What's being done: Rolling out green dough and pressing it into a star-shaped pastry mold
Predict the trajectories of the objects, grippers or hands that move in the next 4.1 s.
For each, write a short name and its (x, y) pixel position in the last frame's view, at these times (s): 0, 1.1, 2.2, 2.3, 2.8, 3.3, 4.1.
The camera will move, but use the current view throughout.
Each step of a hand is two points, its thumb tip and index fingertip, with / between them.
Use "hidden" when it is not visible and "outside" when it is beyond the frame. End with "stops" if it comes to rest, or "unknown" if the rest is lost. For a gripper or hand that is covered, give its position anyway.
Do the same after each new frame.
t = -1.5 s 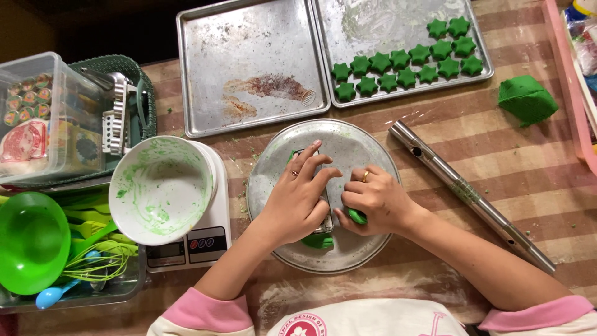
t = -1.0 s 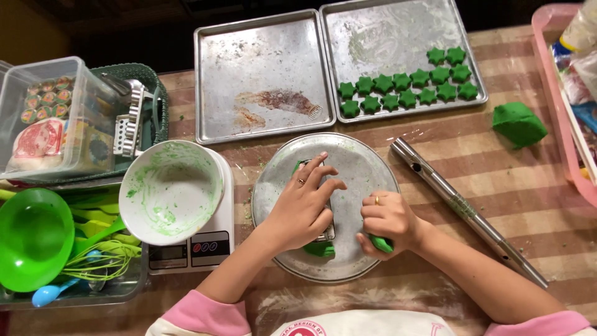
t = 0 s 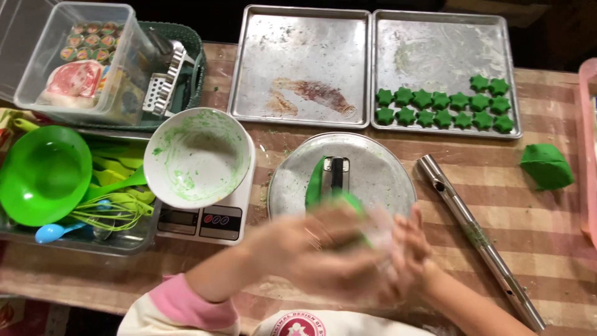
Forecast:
metal pastry mold with black handle: (336, 182) (336, 182) (333, 196) stops
lump of green dough: (349, 217) (214, 164) (208, 163) stops
strip of green dough: (314, 187) (314, 187) (311, 191) (310, 191) (311, 201) (311, 197) (188, 146)
left hand: (368, 224)/(398, 282) (219, 173)/(214, 150) (342, 246)/(329, 198) (332, 251)/(327, 200) (300, 234)/(314, 195) (300, 229)/(302, 202) (311, 181)/(323, 146)
right hand: (388, 283)/(382, 257) (362, 214)/(378, 188) (345, 245)/(334, 229) stops

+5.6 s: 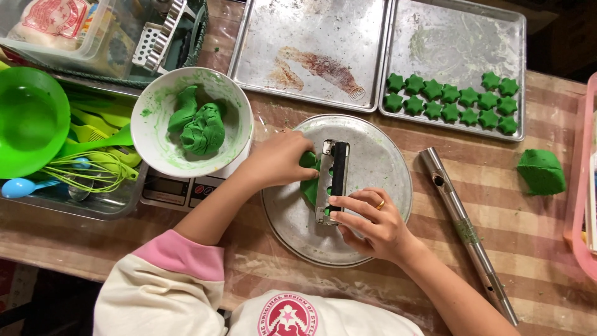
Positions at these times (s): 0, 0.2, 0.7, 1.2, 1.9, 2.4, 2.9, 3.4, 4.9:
metal pastry mold with black handle: (334, 182) (334, 182) (331, 183) (332, 182) (366, 195) stops
round metal tray: (337, 190) (337, 190) (337, 190) (333, 191) (366, 203) stops
ragged scrap of green dough: (310, 175) (309, 180) (306, 184) (307, 185) (342, 200) (339, 197) (338, 193) (334, 194) (332, 192)
left hand: (315, 173)/(308, 160) (316, 171)/(313, 164) (314, 171)/(306, 163) (312, 176)/(300, 174) (345, 191)/(336, 180) (342, 196)/(329, 184) (343, 201)/(333, 190) (340, 207)/(334, 188) (346, 186)/(343, 172)
right hand: (340, 224)/(330, 215) (340, 223)/(330, 216) (339, 224)/(328, 216) (342, 226)/(348, 195) (368, 212)/(345, 196) (368, 215)/(343, 206) stops

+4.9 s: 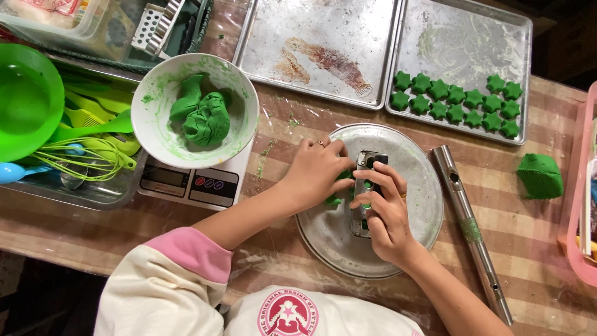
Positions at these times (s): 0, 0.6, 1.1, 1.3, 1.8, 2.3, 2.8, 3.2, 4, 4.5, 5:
ragged scrap of green dough: (338, 189) (338, 191) (335, 196) (335, 197) (334, 196) (331, 198) (330, 199) (330, 199) (329, 197) (320, 169) (326, 162)
left hand: (350, 184)/(348, 169) (352, 174)/(346, 169) (351, 176)/(342, 173) (352, 177)/(346, 171) (350, 182)/(347, 170) (352, 176)/(346, 171) (352, 175)/(344, 170) (349, 176)/(343, 171) (348, 171)/(346, 161) (349, 200)/(347, 188) (346, 195)/(345, 184)

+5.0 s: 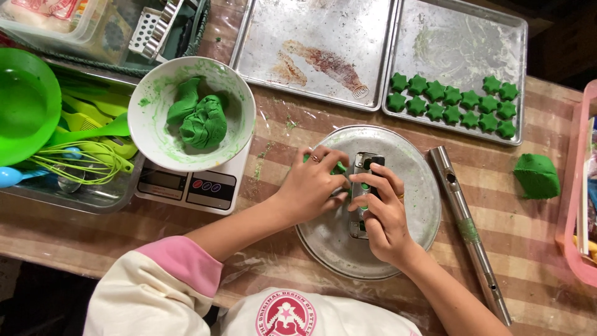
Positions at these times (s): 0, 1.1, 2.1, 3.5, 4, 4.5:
ragged scrap of green dough: (324, 163) (316, 164) (316, 164) (329, 175) hidden hidden
left hand: (344, 196)/(343, 185) (347, 216)/(343, 207) (343, 220)/(340, 210) (339, 183)/(334, 174) (340, 186)/(329, 187) (344, 190)/(327, 195)

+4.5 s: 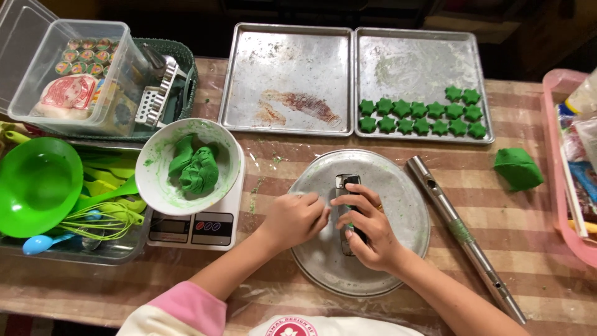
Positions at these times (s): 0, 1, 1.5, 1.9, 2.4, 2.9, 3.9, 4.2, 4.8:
metal pastry mold with black handle: (352, 214) (351, 214) (354, 214) (352, 213) (355, 204) (342, 210) (340, 209) (330, 197) (335, 205)
left hand: (327, 210)/(313, 217) (197, 164)/(191, 162) (257, 210)/(255, 198) (330, 256)/(331, 243) (327, 249)/(333, 231) (313, 228)/(296, 198) (326, 250)/(312, 228) (319, 241)/(301, 215) (326, 245)/(309, 229)
right hand: (348, 230)/(339, 229) (348, 228)/(340, 230) (368, 207)/(370, 188) (353, 219)/(358, 197) (356, 235)/(364, 198) (353, 233)/(350, 216) (357, 209)/(382, 179) (354, 208)/(361, 176) (340, 221)/(355, 175)

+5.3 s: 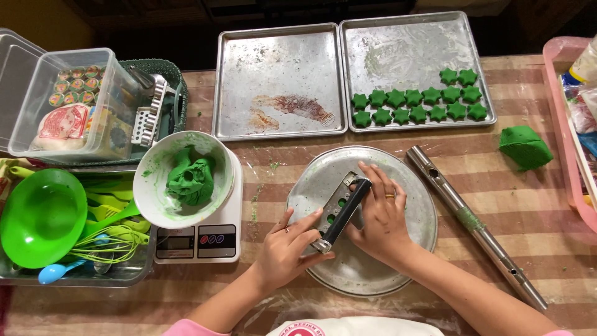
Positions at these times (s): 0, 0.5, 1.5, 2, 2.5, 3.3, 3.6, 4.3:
left hand: (333, 255)/(316, 239) (334, 251)/(318, 238) (328, 243)/(315, 243) (331, 241)/(322, 226) (327, 248)/(308, 231) (331, 247)/(319, 233) (329, 246)/(316, 239) (327, 245)/(321, 238)
right hand: (343, 219)/(351, 185) (347, 217)/(352, 188) (337, 218)/(356, 178) (339, 218)/(348, 179) (343, 220)/(345, 201) (342, 222)/(347, 195) (342, 224)/(342, 219) (337, 233)/(343, 228)

